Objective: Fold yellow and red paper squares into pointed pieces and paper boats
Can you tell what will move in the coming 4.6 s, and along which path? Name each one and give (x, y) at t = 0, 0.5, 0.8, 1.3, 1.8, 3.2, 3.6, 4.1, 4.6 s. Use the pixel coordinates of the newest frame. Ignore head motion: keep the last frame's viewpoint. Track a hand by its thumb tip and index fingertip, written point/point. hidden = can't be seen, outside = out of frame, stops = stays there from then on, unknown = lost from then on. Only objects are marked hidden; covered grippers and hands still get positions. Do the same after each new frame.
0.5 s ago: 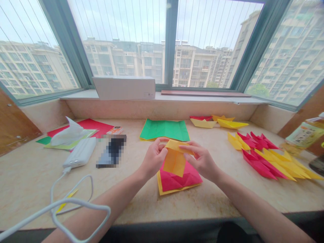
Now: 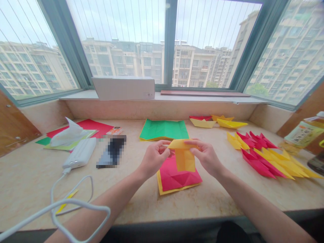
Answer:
yellow paper folded into a boat: (183, 153) (182, 156) (183, 157) (183, 159) (184, 170) (179, 163) (172, 149) (176, 150) (174, 145)
left hand: (173, 151)/(173, 145) (170, 153)/(173, 142) (171, 155)/(180, 147) (173, 147)/(172, 149) (181, 161)/(177, 168) (180, 160)/(180, 161) (174, 147)/(172, 148) (174, 149)/(174, 148) (172, 146)/(171, 145)
right hand: (190, 149)/(183, 144) (189, 152)/(183, 146) (189, 152)/(183, 146) (185, 150)/(185, 139) (182, 156)/(181, 144) (183, 153)/(182, 152) (184, 148)/(183, 141) (181, 151)/(178, 155) (182, 152)/(185, 137)

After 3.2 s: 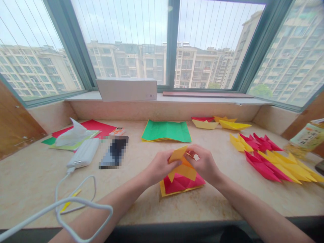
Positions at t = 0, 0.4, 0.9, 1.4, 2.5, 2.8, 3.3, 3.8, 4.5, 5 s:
yellow paper folded into a boat: (181, 164) (175, 150) (178, 151) (176, 146) (178, 149) (178, 148) (175, 147) (176, 149) (175, 153) (177, 152)
left hand: (182, 161)/(183, 162) (176, 148)/(174, 148) (176, 150)/(177, 149) (175, 147)/(173, 145) (178, 151)/(178, 148) (179, 150)/(180, 149) (178, 150)/(179, 149) (178, 149)/(178, 151) (179, 155)/(178, 161) (178, 151)/(180, 158)
right hand: (185, 154)/(184, 154) (186, 149)/(185, 142) (184, 152)/(180, 157) (184, 154)/(187, 138) (182, 156)/(182, 154) (185, 156)/(181, 155) (188, 157)/(180, 154) (183, 155)/(180, 145) (185, 153)/(185, 153) (181, 159)/(180, 148)

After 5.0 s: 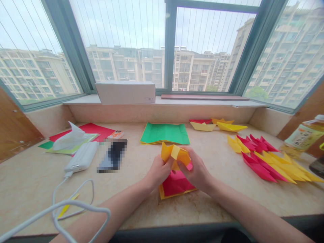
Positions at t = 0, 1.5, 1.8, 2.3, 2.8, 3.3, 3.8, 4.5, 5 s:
yellow paper folded into a boat: (175, 155) (179, 154) (182, 154) (182, 155) (179, 153) (180, 150) (179, 152) (178, 157) (178, 164)
left hand: (177, 154)/(179, 161) (171, 151)/(172, 142) (169, 153)/(176, 151) (175, 153)/(177, 151) (172, 149)/(173, 148) (178, 156)/(175, 146) (173, 157)/(175, 145) (174, 159)/(176, 160) (176, 161)/(177, 166)
right hand: (180, 162)/(179, 151) (188, 152)/(187, 148) (193, 151)/(189, 150) (195, 146)/(186, 148) (184, 154)/(182, 146) (185, 156)/(182, 142) (183, 157)/(181, 145) (181, 158)/(178, 157) (180, 162)/(183, 167)

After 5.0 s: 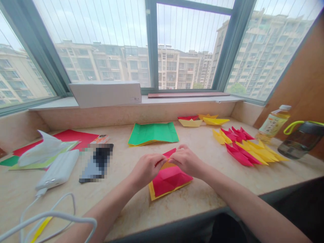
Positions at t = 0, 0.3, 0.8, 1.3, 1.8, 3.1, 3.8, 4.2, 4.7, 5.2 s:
yellow paper folded into a boat: (168, 163) (168, 161) (167, 158) (164, 159) (167, 161) (166, 159) (205, 134) stops
left hand: (166, 161)/(167, 165) (165, 159)/(158, 167) (161, 158)/(153, 165) (157, 150)/(158, 144) (162, 160)/(167, 154) (163, 159)/(164, 161) (162, 157)/(165, 157) (163, 158)/(165, 158) (163, 159)/(165, 160) (162, 161)/(165, 161)
right hand: (169, 161)/(172, 165) (171, 157)/(171, 161) (173, 156)/(172, 160) (173, 156)/(173, 159) (171, 161)/(168, 158) (169, 157)/(170, 162) (211, 133)/(209, 134) (210, 135)/(210, 135) (210, 132)/(208, 134) (177, 148)/(174, 147)

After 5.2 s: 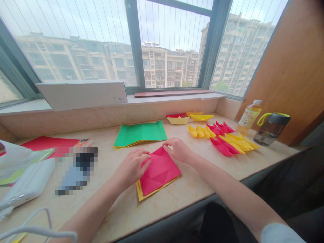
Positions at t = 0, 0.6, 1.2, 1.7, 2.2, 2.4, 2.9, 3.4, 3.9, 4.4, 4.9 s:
creased red paper square: (158, 169) (159, 170) (158, 161) (146, 153) (146, 155) (146, 159) (145, 161) (146, 162) (150, 165) (148, 166) (149, 178)
left hand: (150, 161)/(153, 161) (149, 163)/(153, 163) (145, 152)/(141, 140) (145, 146)/(147, 145) (146, 147)/(148, 143) (144, 146)/(147, 141) (142, 148)/(146, 146) (139, 145)/(144, 145) (149, 151)/(149, 152) (147, 150)/(148, 150) (152, 159)/(155, 162)
right hand: (165, 147)/(162, 146) (165, 151)/(163, 150) (168, 140)/(167, 141) (166, 140)/(167, 133) (167, 142)/(162, 138) (168, 141)/(167, 140) (171, 147)/(167, 147) (172, 146)/(170, 147) (173, 147)/(171, 150) (166, 145)/(164, 145) (163, 155)/(163, 153)

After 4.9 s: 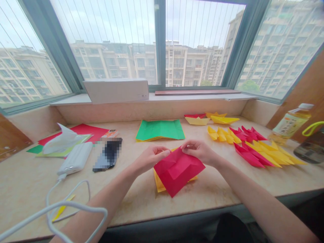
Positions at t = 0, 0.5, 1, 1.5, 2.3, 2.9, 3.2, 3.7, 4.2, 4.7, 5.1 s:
creased red paper square: (179, 169) (172, 152) (177, 152) (171, 153) (169, 149) (174, 142) (179, 141) (174, 164) (170, 159) (170, 158) (169, 155)
left hand: (172, 154)/(174, 158) (170, 144)/(168, 143) (176, 151)/(176, 152) (175, 149)/(176, 149) (166, 141)/(168, 142) (169, 143)/(172, 145) (164, 142)/(173, 143) (180, 164)/(180, 165) (177, 151)/(177, 154) (171, 144)/(176, 146) (169, 143)/(172, 142)
right hand: (182, 151)/(182, 150) (181, 148)/(177, 139) (179, 147)/(180, 137) (179, 151)/(175, 141) (175, 156)/(174, 146) (184, 140)/(186, 130) (184, 138)/(187, 130) (176, 153)/(176, 149) (176, 159)/(168, 146) (180, 158)/(168, 149) (176, 166)/(167, 163)

